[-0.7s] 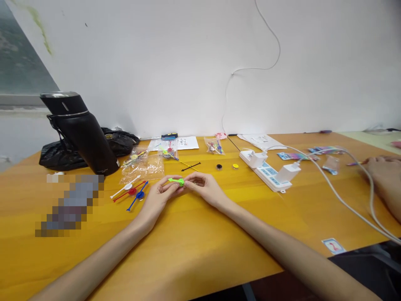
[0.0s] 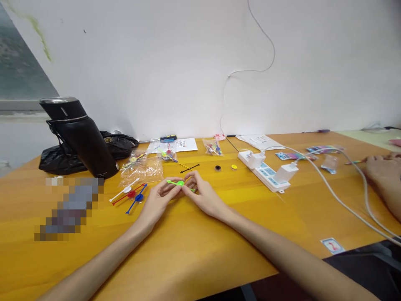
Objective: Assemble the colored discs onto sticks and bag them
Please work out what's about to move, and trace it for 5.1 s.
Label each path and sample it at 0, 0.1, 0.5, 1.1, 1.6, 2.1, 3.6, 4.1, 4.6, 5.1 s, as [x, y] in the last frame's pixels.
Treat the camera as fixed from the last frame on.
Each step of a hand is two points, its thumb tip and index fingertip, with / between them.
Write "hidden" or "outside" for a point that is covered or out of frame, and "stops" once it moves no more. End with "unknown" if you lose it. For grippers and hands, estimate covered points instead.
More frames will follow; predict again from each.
green disc: [180, 183] [180, 183] [181, 184] [179, 183] [174, 180] [183, 171] [105, 223] stops
green arrow stick: [179, 184] [179, 184] [178, 184] [177, 182] [173, 179] [184, 172] [105, 224] stops
black disc: [217, 168] [217, 168] [217, 168] [217, 168] [217, 168] [217, 168] [217, 168] [198, 178] [178, 188] [180, 188]
black arrow stick: [190, 168] [190, 168] [190, 168] [190, 168] [190, 168] [190, 168] [190, 168] [190, 168] [190, 168] [189, 179]
left hand: [183, 186]/[183, 181] [183, 186]/[183, 181] [183, 187]/[183, 183] [180, 185]/[183, 180] [175, 179]/[176, 177] [176, 182]/[179, 177] [188, 207]/[190, 208] [186, 200]/[190, 198] [182, 191]/[180, 185] [183, 191]/[182, 184]
right hand: [182, 187]/[184, 181] [182, 187]/[184, 181] [181, 189]/[178, 186] [181, 188]/[180, 183] [179, 192]/[181, 194] [183, 186]/[185, 188] [159, 185]/[158, 185] [205, 168]/[204, 168] [194, 168]/[190, 166] [194, 174]/[193, 174]

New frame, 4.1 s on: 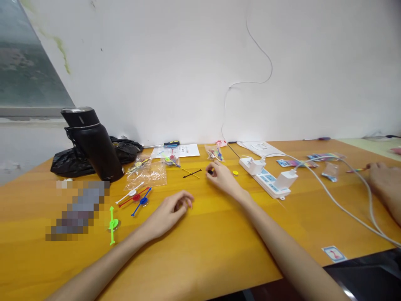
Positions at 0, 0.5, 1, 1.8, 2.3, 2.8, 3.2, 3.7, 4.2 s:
black disc: [200, 183] [180, 193] [182, 193] [175, 184] [178, 184] [181, 186] [181, 186] [181, 186] [183, 189]
black arrow stick: [192, 173] [192, 173] [192, 184] [189, 187] [188, 180] [183, 182] [178, 185] [179, 186] [181, 189]
left hand: [189, 205]/[193, 203] [185, 196]/[182, 190] [186, 195]/[184, 189] [177, 185]/[175, 180] [178, 186]/[178, 180] [182, 189]/[182, 183] [183, 190]/[182, 184] [183, 189]/[184, 183] [184, 191]/[186, 186]
right hand: [207, 174]/[205, 173] [196, 174]/[192, 172] [196, 180]/[194, 179] [192, 185]/[192, 186] [190, 183]/[187, 182] [188, 182]/[187, 182] [182, 189]/[186, 190] [182, 190]/[182, 182] [182, 194]/[182, 195]

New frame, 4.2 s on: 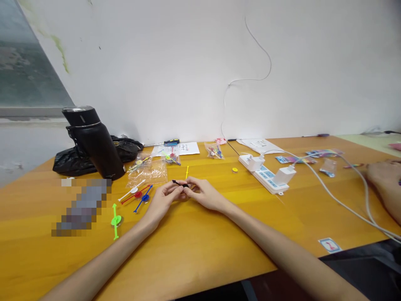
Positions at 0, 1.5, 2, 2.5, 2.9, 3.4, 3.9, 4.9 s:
black disc: [184, 186] [146, 188] [126, 212] stops
black arrow stick: [182, 185] [145, 186] [125, 212] stops
yellow disc: [235, 170] [235, 170] [235, 170] [235, 170] [215, 177] [183, 189] [179, 181] [181, 182]
left hand: [185, 187]/[188, 182] [186, 200]/[187, 198] unknown
right hand: [183, 190]/[183, 191] [152, 200]/[152, 206] [120, 210]/[117, 213] [156, 192]/[153, 194] [230, 173]/[226, 171] [187, 187]/[184, 185] [187, 184]/[183, 188] [189, 179]/[189, 180]

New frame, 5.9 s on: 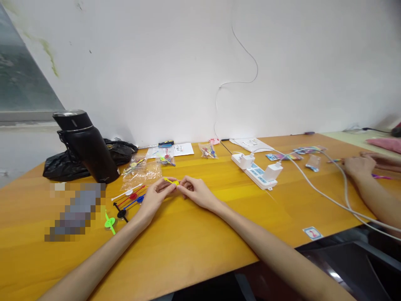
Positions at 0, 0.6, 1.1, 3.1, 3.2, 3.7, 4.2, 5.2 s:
yellow disc: [176, 182] [175, 185] [171, 180] [111, 210] stops
yellow arrow stick: [174, 181] [173, 184] [170, 179] [111, 210] stops
left hand: [177, 185]/[176, 181] [177, 184]/[176, 182] [171, 179]/[174, 177] [182, 200]/[187, 203] stops
right hand: [177, 188]/[180, 189] [176, 188]/[180, 195] [175, 190]/[178, 199] [142, 187]/[146, 196] [171, 175]/[173, 182] [210, 173]/[216, 179] [210, 175]/[215, 178] [209, 176]/[210, 175]

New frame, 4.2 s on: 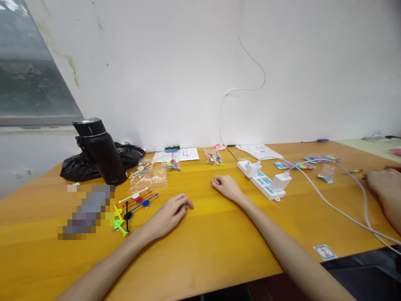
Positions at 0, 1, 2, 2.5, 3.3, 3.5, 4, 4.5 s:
clear plastic bag: [149, 180] [149, 180] [149, 180] [149, 180] [150, 181] [150, 182] [177, 183] [185, 193]
left hand: [187, 206]/[192, 211] [187, 205]/[192, 211] [187, 206]/[192, 211] [187, 206]/[192, 212] [165, 193]/[166, 184] [166, 194]/[169, 184] [181, 196]/[189, 178] [188, 208]/[195, 183]
right hand: [214, 182]/[220, 186] [214, 183]/[214, 182] [215, 183]/[213, 183] [216, 183]/[213, 183] [215, 183]/[212, 183] [215, 183]/[213, 183] [200, 185]/[197, 181] [192, 200]/[188, 201]

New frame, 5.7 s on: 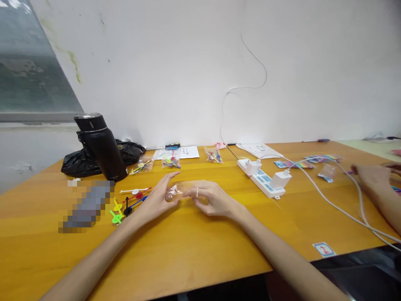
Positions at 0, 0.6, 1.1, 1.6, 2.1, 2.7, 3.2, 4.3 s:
clear plastic bag: [182, 191] [185, 182] [184, 178] [182, 177] [183, 194] [175, 201] [179, 205] [180, 200]
blue disc on blue stick: [144, 199] [144, 199] [144, 199] [144, 199] [144, 199] [144, 199] [144, 199] [162, 163]
left hand: [178, 197]/[180, 175] [174, 186]/[178, 177] [169, 181]/[175, 176] [159, 182]/[168, 164] [154, 170]/[163, 161] [186, 206]/[182, 178] [186, 209]/[186, 186] [187, 210]/[188, 183]
right hand: [196, 200]/[183, 198] [199, 191]/[191, 190] [204, 184]/[199, 182] [208, 177]/[202, 178] [206, 183]/[200, 183] [198, 192]/[188, 192] [211, 175]/[201, 176] [172, 160]/[173, 164]

